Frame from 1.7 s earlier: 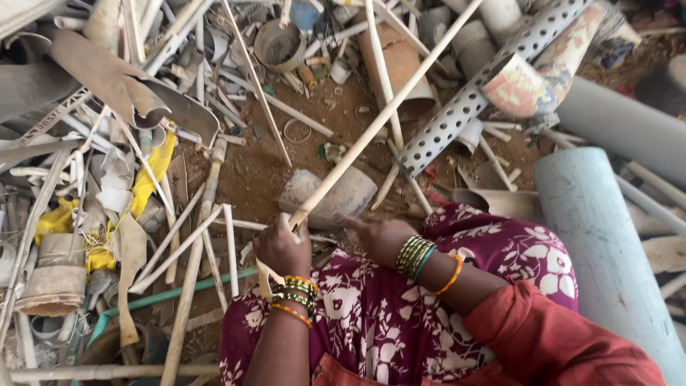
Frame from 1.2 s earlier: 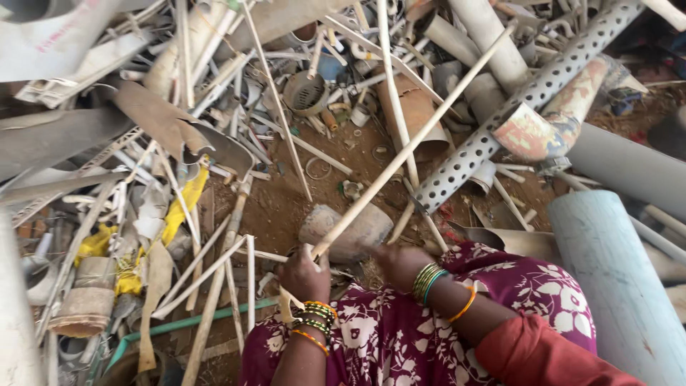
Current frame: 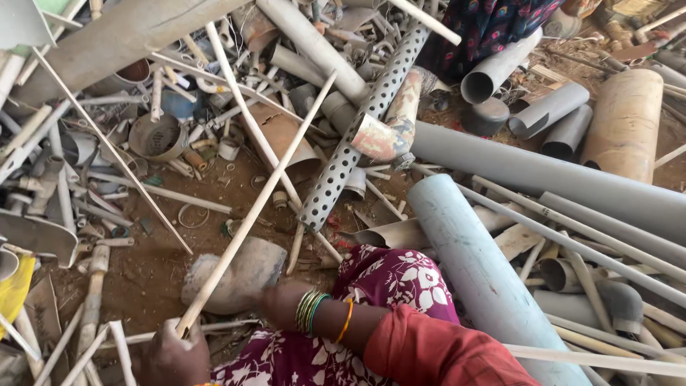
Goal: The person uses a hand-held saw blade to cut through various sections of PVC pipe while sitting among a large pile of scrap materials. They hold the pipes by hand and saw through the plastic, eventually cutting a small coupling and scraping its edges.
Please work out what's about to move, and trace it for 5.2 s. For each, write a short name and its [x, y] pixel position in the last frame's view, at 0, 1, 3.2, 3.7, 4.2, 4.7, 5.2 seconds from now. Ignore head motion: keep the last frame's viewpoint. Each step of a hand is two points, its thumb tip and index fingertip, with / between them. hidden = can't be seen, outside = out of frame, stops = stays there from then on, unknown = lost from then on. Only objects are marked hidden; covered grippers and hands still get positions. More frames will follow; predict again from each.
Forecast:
long straight cream pipe: [257, 204] [275, 189] [429, 145] outside hidden hidden hidden
red saw blade: [255, 294] [249, 278] [386, 193] outside outside [504, 182] [295, 254]
right hand: [274, 299]/[265, 287] [270, 289]/[269, 278] [362, 187]/[356, 188] outside outside [512, 214]/[507, 208] [321, 266]/[311, 263]

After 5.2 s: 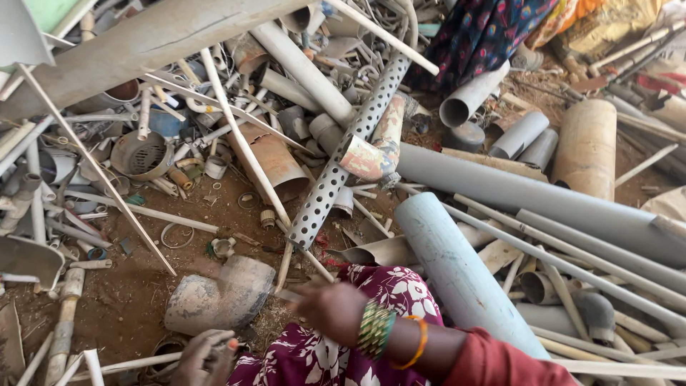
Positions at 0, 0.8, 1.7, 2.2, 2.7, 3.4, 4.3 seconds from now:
red saw blade: [277, 292] [386, 213] [379, 250] [345, 290] [345, 281] [368, 264] [403, 240]
short thin white pipe: [311, 258] [311, 258] [311, 258] [311, 258] [315, 261] [340, 241] [372, 214]
left hand: [233, 346]/[231, 338] [236, 379]/[235, 367] outside outside outside outside outside
right hand: [304, 304]/[294, 300] [401, 216]/[395, 215] [374, 256]/[367, 259] [342, 296]/[336, 291] [351, 282]/[333, 281] [364, 271]/[358, 268] [383, 249]/[387, 248]

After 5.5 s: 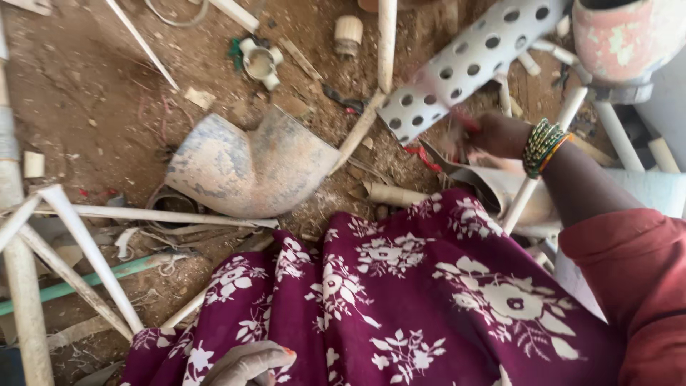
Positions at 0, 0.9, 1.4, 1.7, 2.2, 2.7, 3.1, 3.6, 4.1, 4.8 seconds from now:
red saw blade: [469, 123] [376, 69] [333, 119] [299, 153] [290, 56] [245, 57] [292, 119] [487, 106] [485, 88] [496, 93]
white stained PVC coupling: [482, 97] [482, 97] [482, 97] [482, 97] [482, 97] [482, 97] [482, 97] [473, 81] [482, 77] [480, 84]
long bent white pipe: [387, 27] outside [332, 14] [291, 38] outside outside [224, 20] stops
left hand: [275, 380]/[279, 359] [303, 354]/[306, 335] [321, 349]/[327, 332] [337, 368]/[330, 334] outside/[342, 358] [349, 376]/[345, 346] [346, 385]/[348, 354] [346, 372]/[343, 351] [328, 371]/[320, 354] [320, 384]/[318, 354]
right hand: [459, 141]/[459, 145] [383, 86]/[381, 79] [338, 133]/[351, 120] [304, 182]/[295, 178] [278, 85]/[277, 83] [242, 66]/[231, 52] [308, 125]/[297, 115] [470, 99]/[465, 92] [468, 76]/[464, 65] [473, 90]/[478, 83]

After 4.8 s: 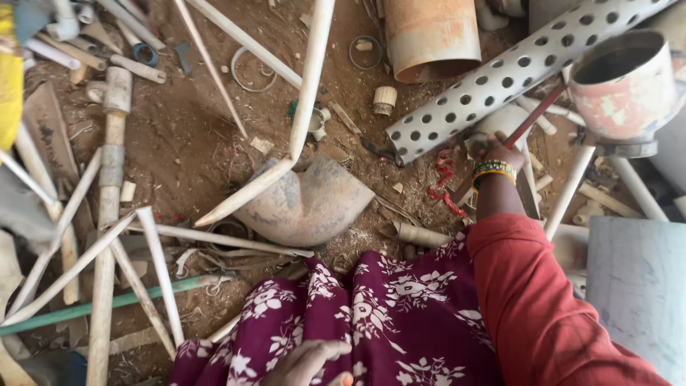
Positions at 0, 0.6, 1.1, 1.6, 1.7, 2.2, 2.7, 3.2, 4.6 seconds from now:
red saw blade: [512, 142] [434, 163] [393, 189] [389, 178] [393, 175] [397, 190] [427, 274] [462, 249] [381, 255]
white stained PVC coupling: [497, 133] [395, 135] [354, 164] [351, 151] [361, 138] [352, 181] [353, 287] [321, 283] [320, 286]
left hand: [347, 380]/[346, 355] [363, 371]/[355, 345] [352, 367]/[344, 347] [363, 369]/[354, 347] [359, 364]/[352, 345] [348, 325]/[334, 299] [359, 322]/[365, 291] [298, 316]/[296, 269] [323, 312]/[313, 266]
right hand: [492, 138]/[496, 132] [418, 156]/[426, 146] [381, 185]/[382, 184] [381, 180]/[385, 152] [385, 181]/[391, 152] [383, 200]/[379, 161] [414, 309]/[396, 251] [455, 282]/[458, 240] [396, 286]/[387, 258]

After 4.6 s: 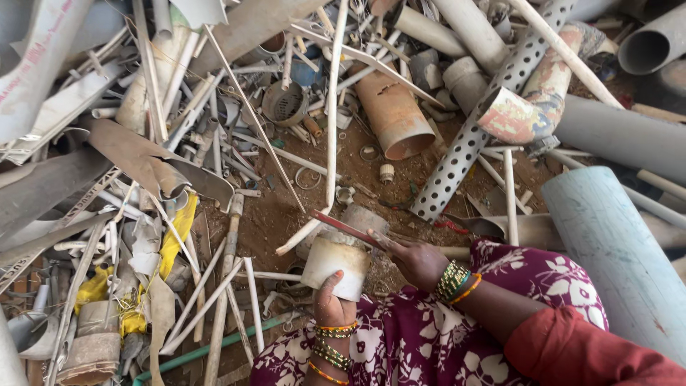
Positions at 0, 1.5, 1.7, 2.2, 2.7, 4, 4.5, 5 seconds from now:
red saw blade: [375, 242] [383, 233] [372, 233] [378, 226] [375, 192] [358, 218] [352, 214] [344, 254]
white stained PVC coupling: [337, 266] [343, 259] [343, 257] [342, 257] [320, 238] [325, 243] [333, 242] [318, 235]
left hand: [338, 274]/[329, 254] [334, 266]/[337, 258] [341, 263]/[342, 257] [337, 263]/[339, 253] [326, 251]/[319, 236] [320, 251]/[323, 247] [321, 243]/[329, 235] [284, 245]/[305, 224]
right hand: [393, 262]/[381, 243] [398, 248]/[381, 222] [396, 253]/[374, 225] [395, 243]/[378, 216] [385, 207]/[375, 178] [373, 231]/[352, 209] [369, 231]/[350, 210] [370, 253]/[341, 239]

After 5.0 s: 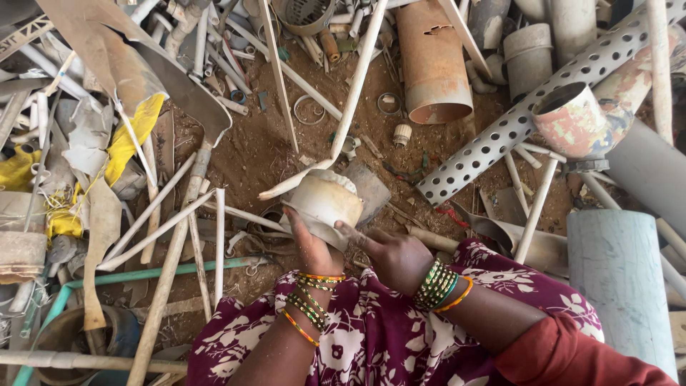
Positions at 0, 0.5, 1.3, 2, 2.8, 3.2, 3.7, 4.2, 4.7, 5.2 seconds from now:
red saw blade: [348, 236] [365, 202] [407, 194] [403, 194] [422, 201] [418, 199] [400, 196] [407, 190] [419, 200] [426, 201]
white stained PVC coupling: [324, 207] [324, 211] [351, 197] [312, 190] [298, 198] [296, 198] [299, 203] [341, 204] [305, 196] [298, 198]
left hand: [283, 210]/[311, 187] [275, 208]/[308, 184] [355, 221]/[356, 215] [310, 197]/[315, 201] [291, 196]/[289, 191] [283, 194]/[280, 192] [281, 191]/[280, 187] [328, 205]/[330, 200] [302, 193]/[298, 189] [294, 192]/[287, 189]
right hand: [377, 242]/[350, 219] [381, 216]/[368, 192] [393, 201]/[394, 188] [400, 206]/[390, 174] [407, 217]/[380, 183] [397, 209]/[377, 185] [390, 208]/[377, 179] [396, 198]/[392, 172] [402, 206]/[382, 175] [395, 206]/[373, 181]

